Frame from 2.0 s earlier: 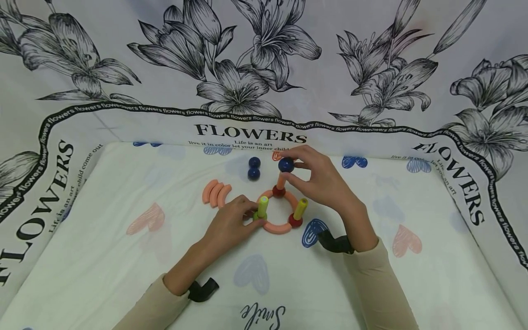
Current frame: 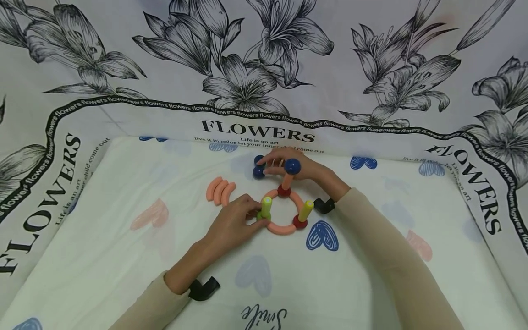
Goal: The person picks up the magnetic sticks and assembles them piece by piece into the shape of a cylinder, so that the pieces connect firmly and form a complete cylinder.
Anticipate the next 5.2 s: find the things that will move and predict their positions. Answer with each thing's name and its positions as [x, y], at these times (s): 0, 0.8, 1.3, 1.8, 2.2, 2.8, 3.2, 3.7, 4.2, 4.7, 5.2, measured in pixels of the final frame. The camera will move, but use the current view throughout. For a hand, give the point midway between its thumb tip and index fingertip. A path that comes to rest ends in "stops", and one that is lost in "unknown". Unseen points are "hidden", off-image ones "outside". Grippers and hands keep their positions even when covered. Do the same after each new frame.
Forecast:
blue magnetic ball: [259, 172] [273, 171] [301, 166] [317, 171] [322, 170] [323, 168] [320, 166] [311, 170] [285, 178] [271, 186] [267, 194]
right hand: [256, 170] [267, 172] [295, 168] [311, 173] [317, 172] [316, 171] [316, 168] [305, 175] [278, 185] [263, 193] [260, 201]

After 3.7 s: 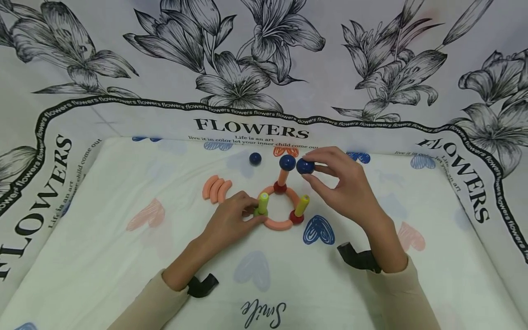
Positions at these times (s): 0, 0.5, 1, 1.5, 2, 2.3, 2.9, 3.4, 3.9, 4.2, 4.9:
blue magnetic ball: [305, 166] [280, 174] [267, 183] [263, 191] stops
left hand: [259, 216] [259, 216] [259, 216] [258, 216] [258, 216] [259, 216] [260, 216] [258, 216] [254, 215] [238, 203] [203, 172]
right hand: [300, 170] [274, 181] [259, 189] [256, 197] [258, 196] [283, 186] [298, 208] [291, 218] stops

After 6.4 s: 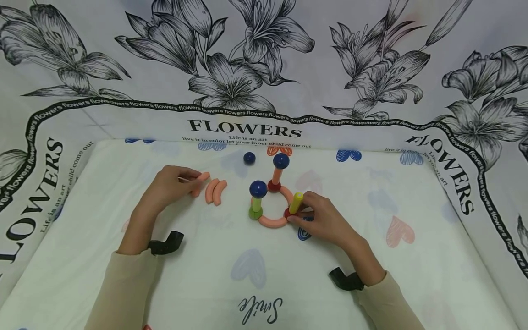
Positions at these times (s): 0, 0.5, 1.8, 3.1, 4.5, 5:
curved pink magnetic stick: [199, 182] [197, 168] [257, 164] [259, 168] [256, 173] [256, 172]
left hand: [197, 179] [194, 164] [256, 161] [255, 168] [262, 188] [265, 187]

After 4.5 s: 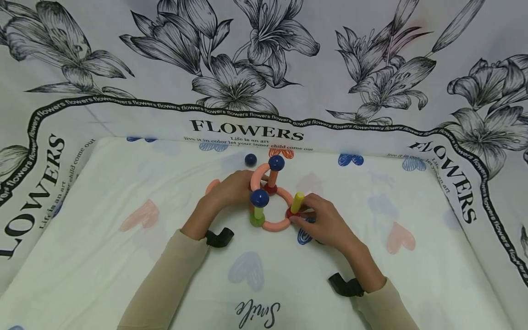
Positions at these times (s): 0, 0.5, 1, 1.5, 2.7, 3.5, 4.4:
blue magnetic ball: [276, 163] [275, 162] [274, 163] [262, 170] [247, 174] stops
blue magnetic ball: [260, 198] [261, 198] [261, 199] [267, 212] stops
curved pink magnetic stick: [257, 175] [257, 174] [257, 176] [252, 190] [247, 199] stops
left hand: [263, 190] [266, 189] [265, 190] [255, 199] [241, 199] stops
right hand: [286, 216] [286, 215] [287, 214] [287, 210] [277, 199] [277, 180] [244, 161]

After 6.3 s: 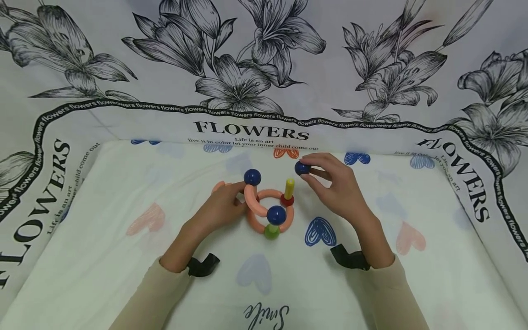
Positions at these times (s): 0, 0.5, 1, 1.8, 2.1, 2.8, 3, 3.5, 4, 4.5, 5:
blue magnetic ball: [302, 168] [295, 175] stops
right hand: [298, 170] [289, 181] [287, 182] [290, 180] [291, 178] [287, 189] [283, 190] [286, 194] [284, 218] [264, 235] [268, 233]

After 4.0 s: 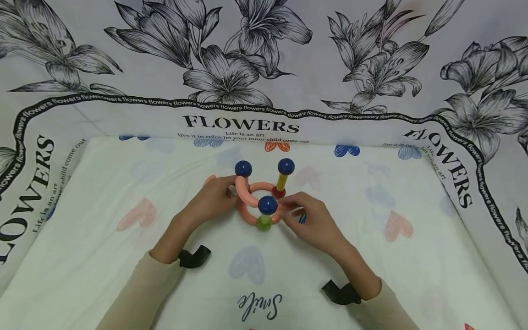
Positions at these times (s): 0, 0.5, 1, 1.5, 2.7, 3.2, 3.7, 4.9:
magnetic ring assembly with upright sticks: [262, 200] [261, 200] [263, 200] [265, 201] [269, 195] stops
blue magnetic ball: [243, 169] [242, 169] [243, 174] [245, 177] [251, 183] stops
blue magnetic ball: [267, 205] [268, 206] [273, 207] [281, 205] [297, 188] stops
blue magnetic ball: [285, 167] [285, 167] [285, 167] [283, 164] [274, 153] stops
curved pink magnetic stick: [245, 194] [245, 195] [248, 198] [255, 201] [273, 199] stops
left hand: [239, 192] [243, 193] [235, 197] [240, 202] [247, 210] [247, 211] [237, 194] [198, 187]
right hand: [275, 210] [256, 228] [260, 225] [265, 223] [278, 206] stops

